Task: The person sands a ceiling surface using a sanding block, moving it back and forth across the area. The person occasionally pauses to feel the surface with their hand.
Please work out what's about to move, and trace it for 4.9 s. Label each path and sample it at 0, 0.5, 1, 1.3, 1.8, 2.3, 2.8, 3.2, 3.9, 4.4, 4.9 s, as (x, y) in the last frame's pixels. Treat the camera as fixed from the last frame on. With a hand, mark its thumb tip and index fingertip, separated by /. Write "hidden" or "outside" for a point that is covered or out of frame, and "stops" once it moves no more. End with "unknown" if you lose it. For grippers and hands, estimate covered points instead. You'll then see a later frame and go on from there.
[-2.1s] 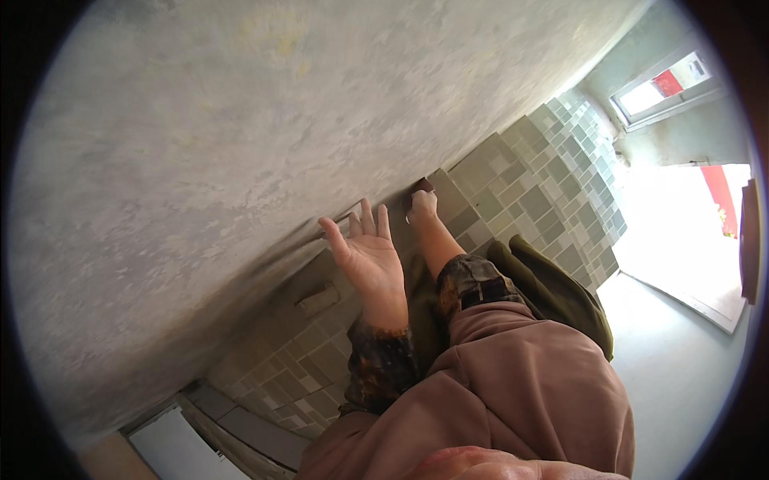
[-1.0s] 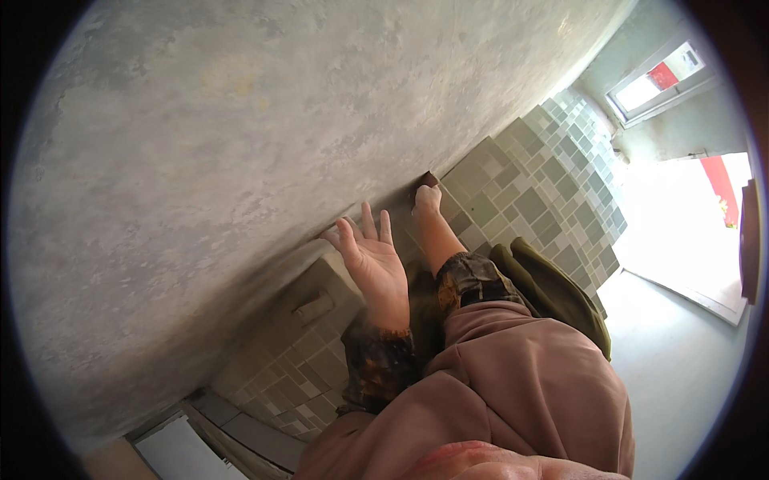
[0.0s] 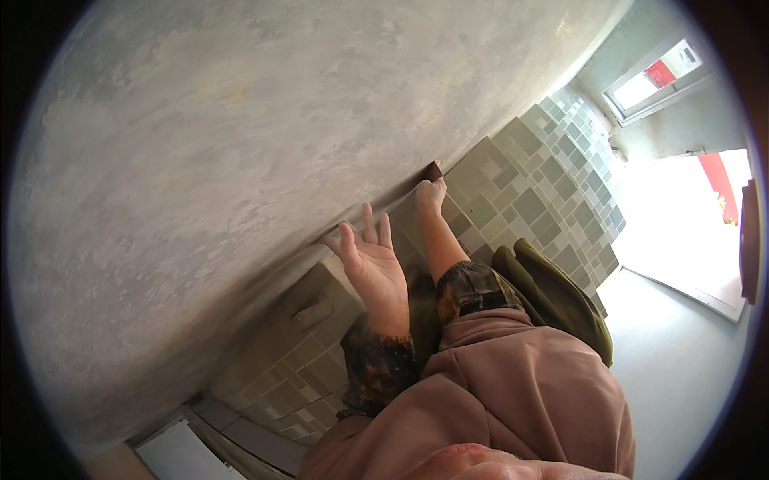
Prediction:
brown sandpaper sheet: (433, 173) (443, 165) (446, 161) (446, 157) (428, 135) (400, 98) (415, 73) (430, 55) (440, 49) (437, 49) (444, 47)
left hand: (341, 226)/(327, 225) (343, 225)/(328, 221) (344, 224)/(336, 215) (348, 224)/(329, 219) (356, 232)/(334, 230) (361, 273)/(349, 249) (348, 271)/(354, 249) (359, 264)/(360, 241) (365, 259)/(363, 236) (369, 257)/(364, 234) (372, 261)/(365, 237)
right hand: (427, 181)/(432, 163) (431, 176)/(437, 159) (435, 174)/(442, 154) (436, 168)/(446, 148) (414, 166)/(429, 127) (389, 125)/(405, 83) (397, 107)/(417, 61) (415, 83)/(430, 50) (429, 80)/(445, 36) (425, 81)/(444, 31) (430, 71)/(451, 26)

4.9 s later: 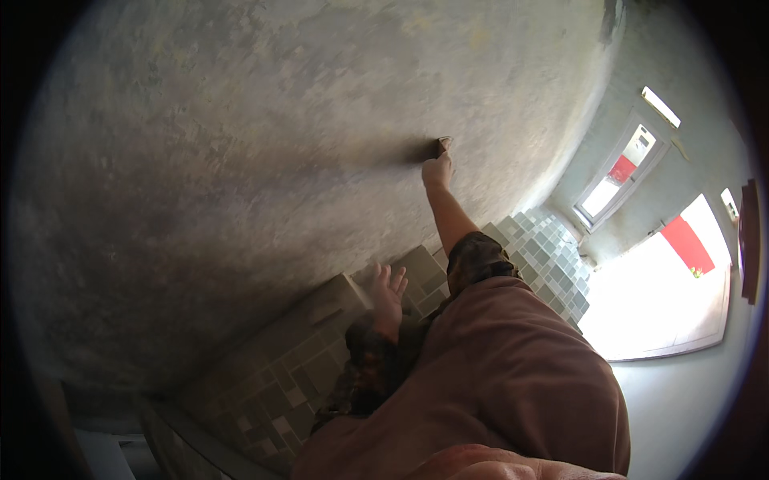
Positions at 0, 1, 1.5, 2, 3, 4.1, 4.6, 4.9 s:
brown sandpaper sheet: (441, 148) (443, 154) (437, 160) (437, 181) (428, 188) (435, 189) (426, 194) (419, 197)
left hand: (383, 268)/(375, 264) (362, 117)/(372, 79) unknown
right hand: (432, 159)/(446, 137) (430, 168)/(449, 147) (423, 173)/(443, 152) (421, 190)/(432, 181) (422, 193)/(429, 185) (423, 192)/(427, 188) (415, 201)/(419, 196) (408, 204)/(417, 195)

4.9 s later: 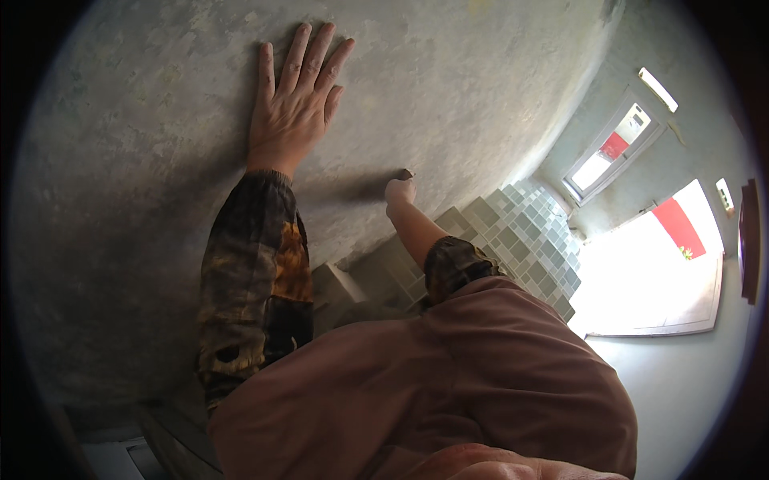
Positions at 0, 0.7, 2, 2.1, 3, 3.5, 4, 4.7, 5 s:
brown sandpaper sheet: (405, 175) (408, 171) (423, 158) (422, 162) (414, 166) (424, 156) (426, 155) (422, 156) (414, 163)
right hand: (393, 183)/(403, 172) (397, 177)/(402, 170) (411, 172)/(423, 153) (412, 176)/(424, 155) (403, 182)/(424, 158) (403, 169)/(430, 147) (410, 170)/(432, 146) (406, 171)/(427, 147) (397, 173)/(422, 152)

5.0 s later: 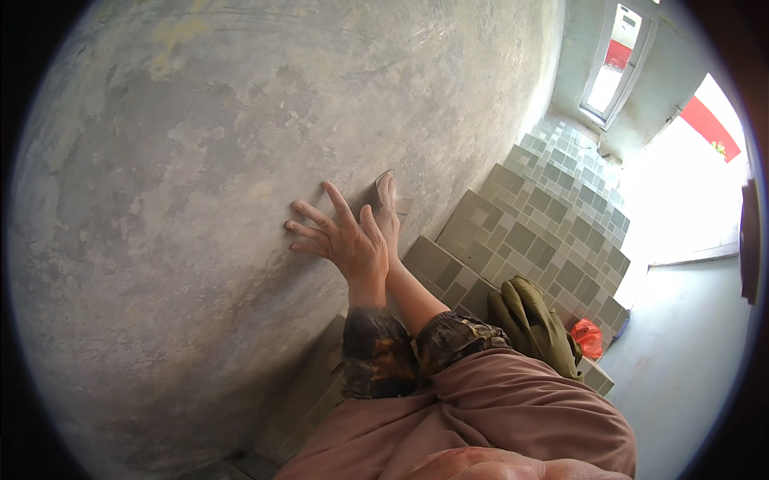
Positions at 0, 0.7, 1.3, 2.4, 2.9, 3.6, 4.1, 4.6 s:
brown sandpaper sheet: (386, 188) (398, 180) (388, 196) (407, 179) (404, 175) (419, 164) (396, 164) (283, 213)
right hand: (371, 207)/(391, 171) (377, 198)/(400, 167) (373, 216)/(392, 179) (401, 202)/(409, 168) (399, 201)/(405, 164) (413, 185)/(423, 151) (390, 190)/(397, 150) (293, 237)/(277, 190)

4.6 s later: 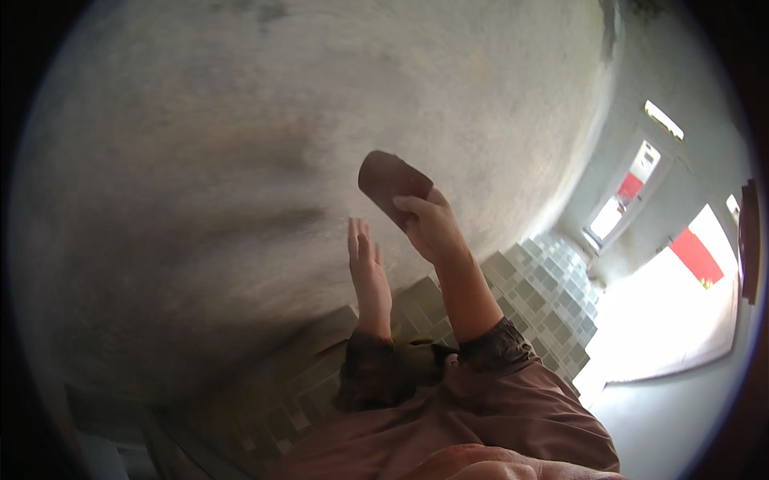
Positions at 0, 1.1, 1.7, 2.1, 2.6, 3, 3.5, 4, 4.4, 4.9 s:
brown sandpaper sheet: (393, 186) (212, 256) (216, 157) (236, 181) (260, 198) (213, 162) (181, 173) (180, 221) (177, 236) (187, 239)
left hand: (359, 235)/(352, 218) (246, 262)/(228, 253) (238, 182)/(243, 149) (255, 204)/(261, 173) (276, 221)/(283, 188) (237, 188)/(233, 150) (213, 201)/(200, 165) (217, 243)/(196, 210) (216, 252)/(190, 225) (219, 258)/(199, 225)
right hand: (395, 202)/(392, 172) (330, 267)/(313, 254) (364, 227)/(354, 185) (357, 217)/(335, 180) unknown

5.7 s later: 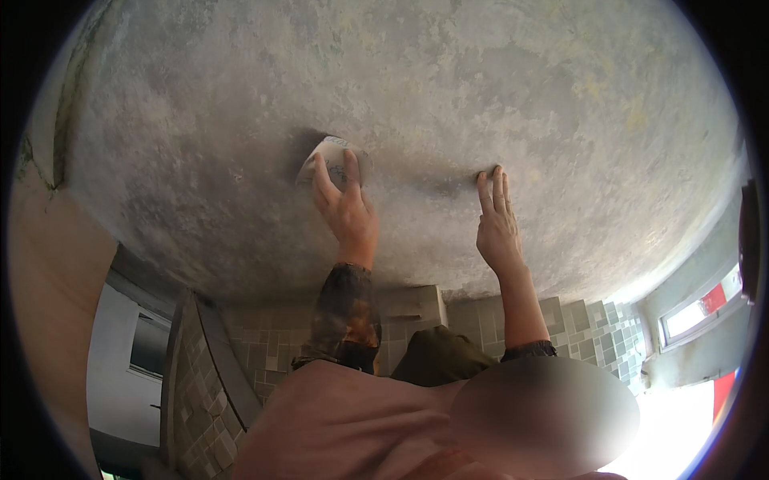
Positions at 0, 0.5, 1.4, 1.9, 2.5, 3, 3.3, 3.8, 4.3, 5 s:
brown sandpaper sheet: (333, 160) (342, 159) (369, 143) (382, 150) (384, 167) (389, 176) (322, 178) (305, 271) (360, 296) (403, 293)
left hand: (356, 189)/(351, 152) (361, 191)/(361, 154) (384, 173)/(390, 138) (393, 178)/(401, 140) (398, 192)/(414, 160) (401, 202)/(415, 169) (350, 204)/(341, 171) (316, 266)/(309, 267) (349, 291)/(351, 294) (402, 289)/(397, 288)

